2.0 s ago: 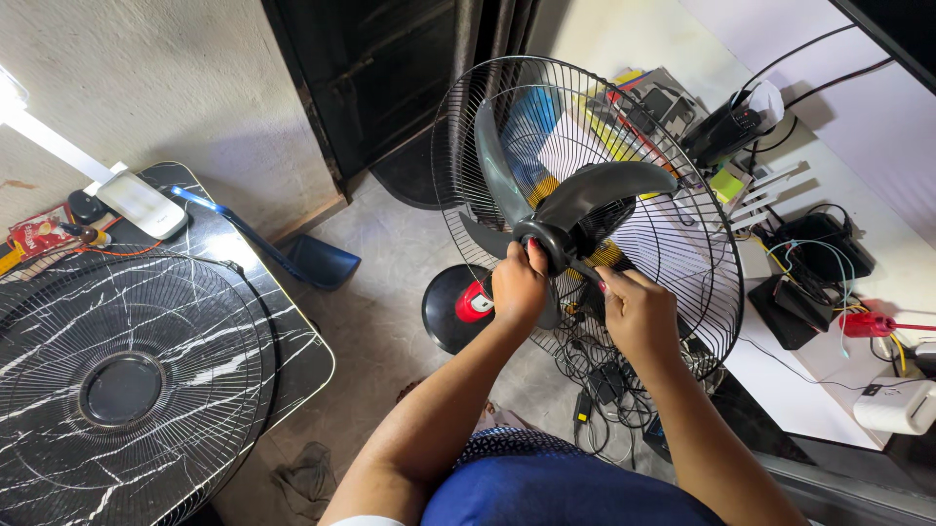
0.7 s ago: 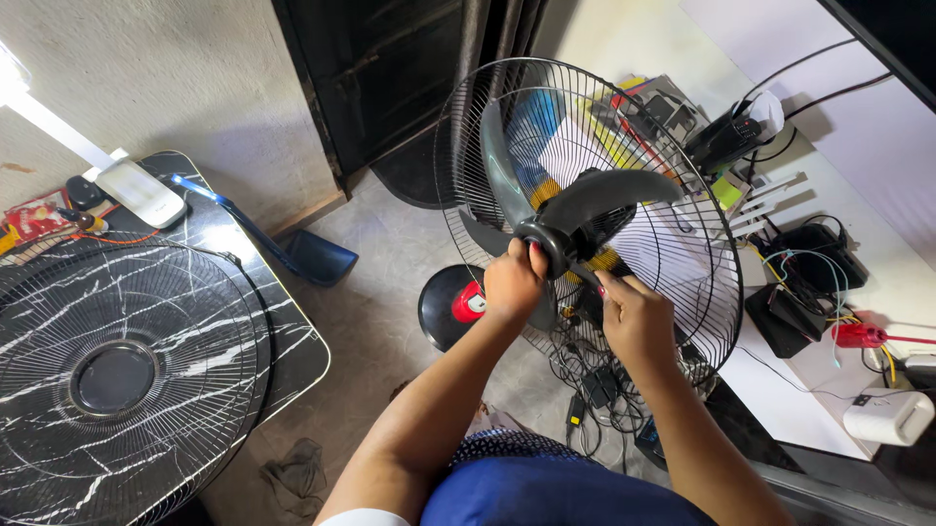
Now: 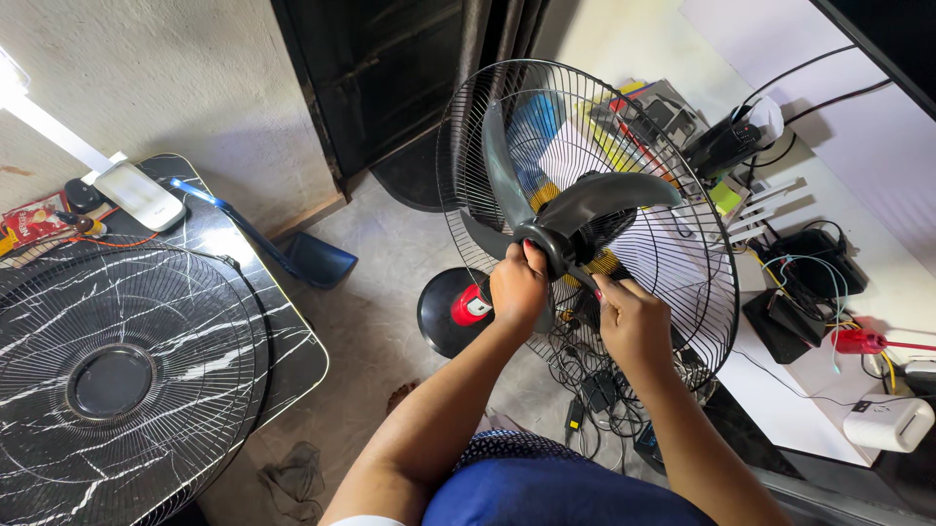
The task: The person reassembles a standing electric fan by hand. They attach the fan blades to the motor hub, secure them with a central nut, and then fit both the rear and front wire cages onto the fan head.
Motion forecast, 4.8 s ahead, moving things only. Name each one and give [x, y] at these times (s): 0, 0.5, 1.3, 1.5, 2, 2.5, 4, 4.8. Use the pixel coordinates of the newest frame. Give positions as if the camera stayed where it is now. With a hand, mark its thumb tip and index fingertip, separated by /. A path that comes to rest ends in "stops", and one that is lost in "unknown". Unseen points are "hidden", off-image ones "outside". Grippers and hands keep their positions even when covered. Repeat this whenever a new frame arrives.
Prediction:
black plastic rim ring: [102, 389] [102, 389] [102, 389] [102, 389] [102, 389] [130, 360] outside outside
front wire fan cage: [111, 383] [111, 383] [111, 383] [111, 383] [111, 383] [138, 354] [141, 297] [141, 297]
left hand: [531, 243]/[526, 262] [528, 246]/[518, 262] [371, 400]/[365, 416] [319, 409]/[315, 427] outside [119, 501]/[113, 514] outside outside
right hand: [604, 296]/[596, 272] [601, 302]/[598, 275] [473, 403]/[461, 396] [382, 426]/[373, 416] [275, 322]/[292, 314] [269, 335]/[270, 331] [225, 354]/[237, 353] [255, 511]/[248, 504]

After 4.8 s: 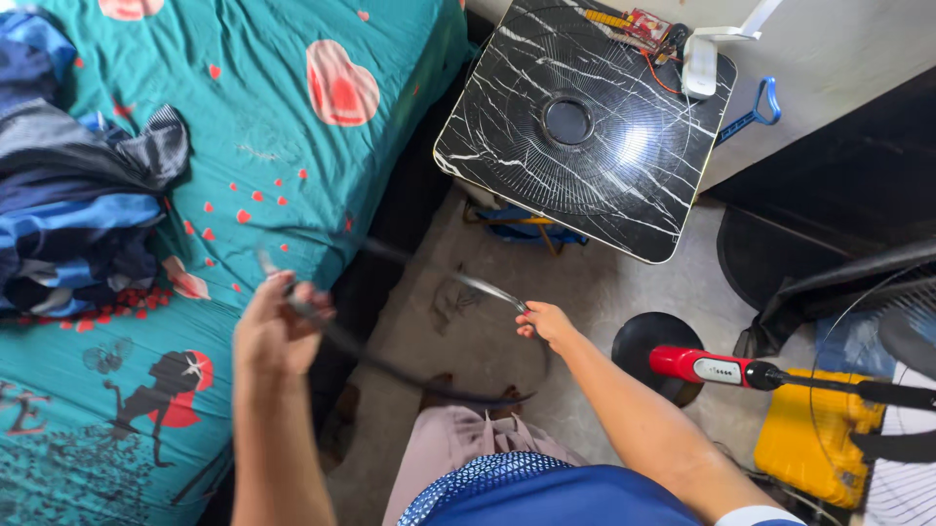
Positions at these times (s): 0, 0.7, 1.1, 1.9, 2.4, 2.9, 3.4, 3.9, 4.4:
black plastic rim ring: [414, 324] [650, 346] [827, 484] outside outside outside outside outside outside
left hand: [278, 278]/[289, 277] [723, 357]/[717, 357] [910, 479]/[905, 464] outside outside outside outside outside [890, 314]/[912, 313]
right hand: [523, 310]/[517, 302] [707, 464]/[753, 436] outside outside outside outside outside outside outside

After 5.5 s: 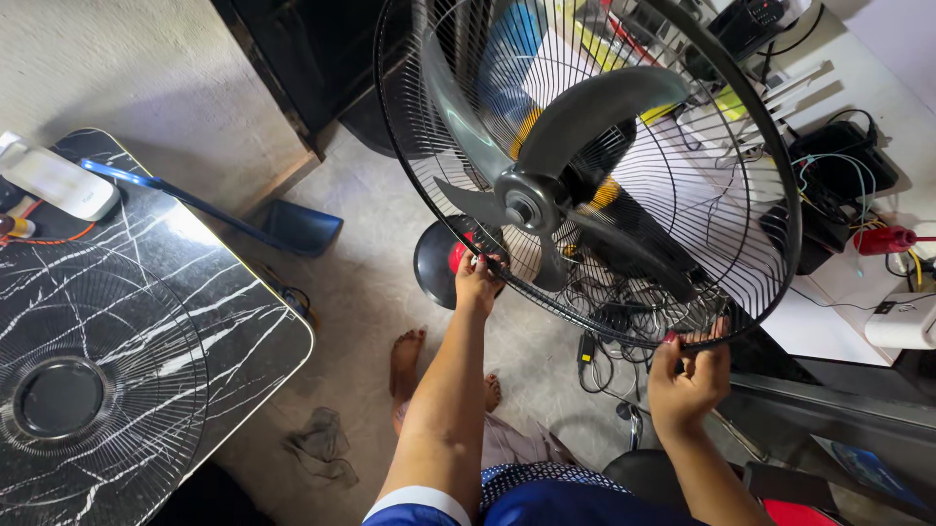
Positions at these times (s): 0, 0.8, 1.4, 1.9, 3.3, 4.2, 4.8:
black plastic rim ring: [585, 153] [593, 166] [581, 161] [587, 157] [595, 164] [642, 113] [552, 46]
left hand: [482, 255]/[481, 245] [491, 260]/[493, 251] [527, 292]/[523, 288] [543, 294]/[537, 286] [527, 293]/[527, 297] outside [469, 6]/outside
right hand: [676, 338]/[687, 335] [669, 345]/[705, 322] [663, 340]/[688, 322] [658, 337]/[696, 314] [728, 329]/[737, 350] [785, 281]/[800, 268] [791, 273]/[807, 259]

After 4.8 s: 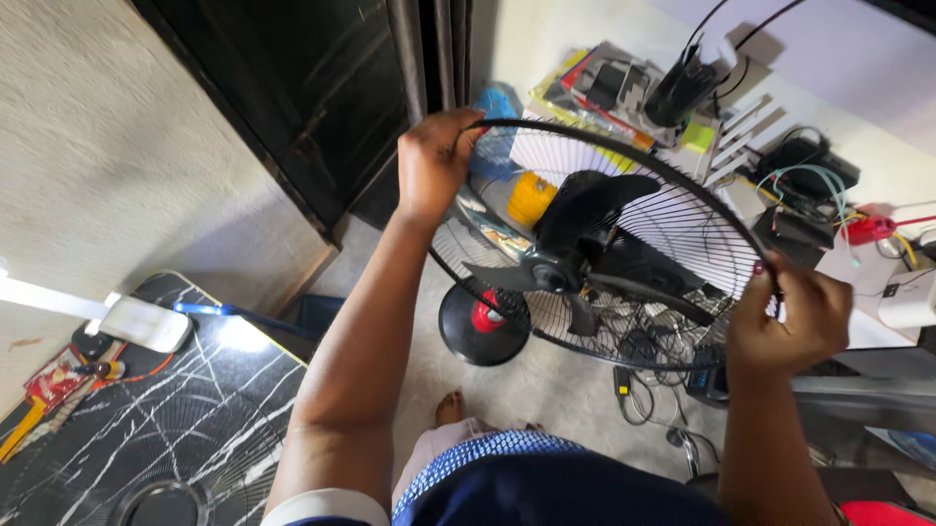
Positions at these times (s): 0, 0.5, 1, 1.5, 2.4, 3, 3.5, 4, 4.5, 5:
black plastic rim ring: [600, 245] [595, 240] [595, 235] [601, 229] [502, 260] stops
front wire fan cage: [161, 501] [161, 501] [161, 501] [161, 501] [161, 501] [161, 501] outside [261, 469] [462, 347] [588, 259]
left hand: [476, 128]/[473, 115] [424, 221]/[420, 221] [423, 227]/[422, 230] [418, 246]/[406, 237] [429, 475]/[428, 473] outside outside outside [345, 477]/[357, 456] [457, 381]/[462, 373]
right hand: [767, 277]/[775, 265] [702, 359]/[704, 358] [675, 351]/[674, 355] [679, 333]/[676, 337] [540, 424]/[533, 409] outside/[274, 518] outside [397, 463]/[402, 454] [689, 372]/[676, 392] [864, 337]/[841, 347]

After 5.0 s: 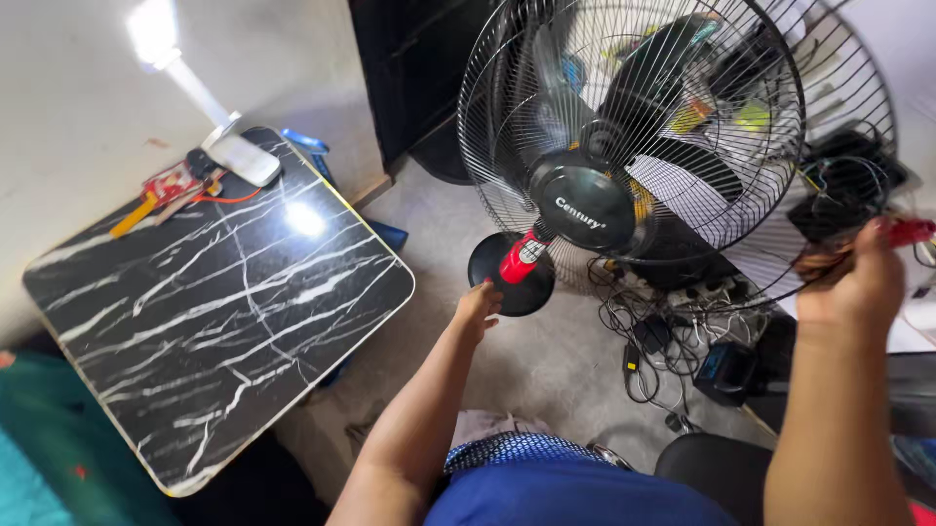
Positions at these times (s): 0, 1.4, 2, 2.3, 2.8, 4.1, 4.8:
black plastic rim ring: [658, 117] [658, 117] [659, 118] [663, 114] [664, 117] [657, 89] [668, 39]
front wire fan cage: [643, 161] [659, 147] [646, 162] [651, 161] [649, 165] [603, 153] [620, 119]
left hand: [491, 283]/[494, 283] [476, 106]/[479, 100] [495, 92]/[499, 85] [495, 98]/[503, 91] [494, 101]/[503, 96] [496, 85]/[504, 83] [695, 3]/outside
right hand: [877, 236]/[856, 249] [854, 203]/[839, 209] [833, 225]/[816, 232] [832, 219]/[831, 211] [836, 236]/[822, 241] [806, 156]/[807, 155] [789, 152]/[789, 152]

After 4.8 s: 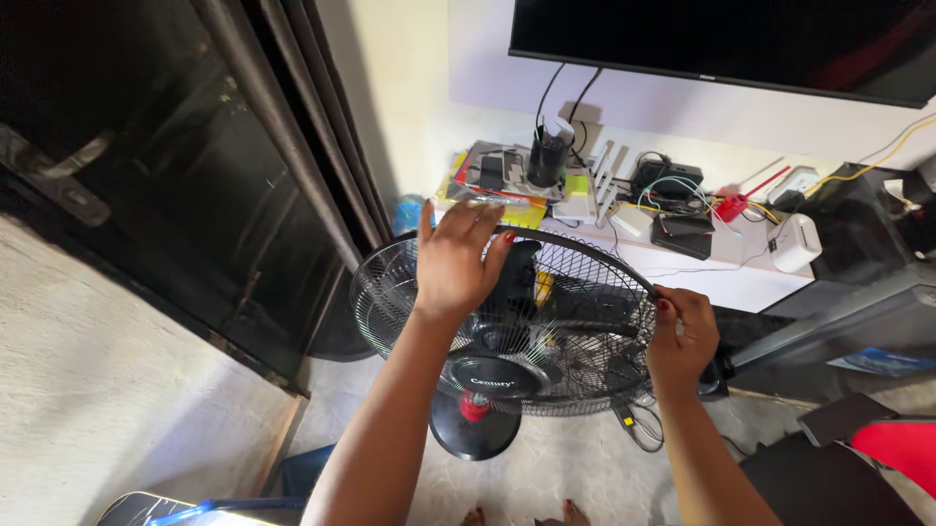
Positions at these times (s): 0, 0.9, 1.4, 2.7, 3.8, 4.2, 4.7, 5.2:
left hand: [501, 235]/[494, 208] [520, 301]/[509, 218] [536, 313]/[503, 296] [507, 299]/[504, 292] [511, 296]/[502, 224] [510, 290]/[501, 222] [506, 291]/[502, 226] [500, 291]/[497, 230]
right hand: [663, 296]/[661, 289] [680, 298]/[666, 296] [680, 303]/[669, 300] [687, 303]/[670, 301] [686, 305]/[671, 296] [654, 388]/[674, 345] [647, 392]/[654, 372] [619, 404]/[634, 356]

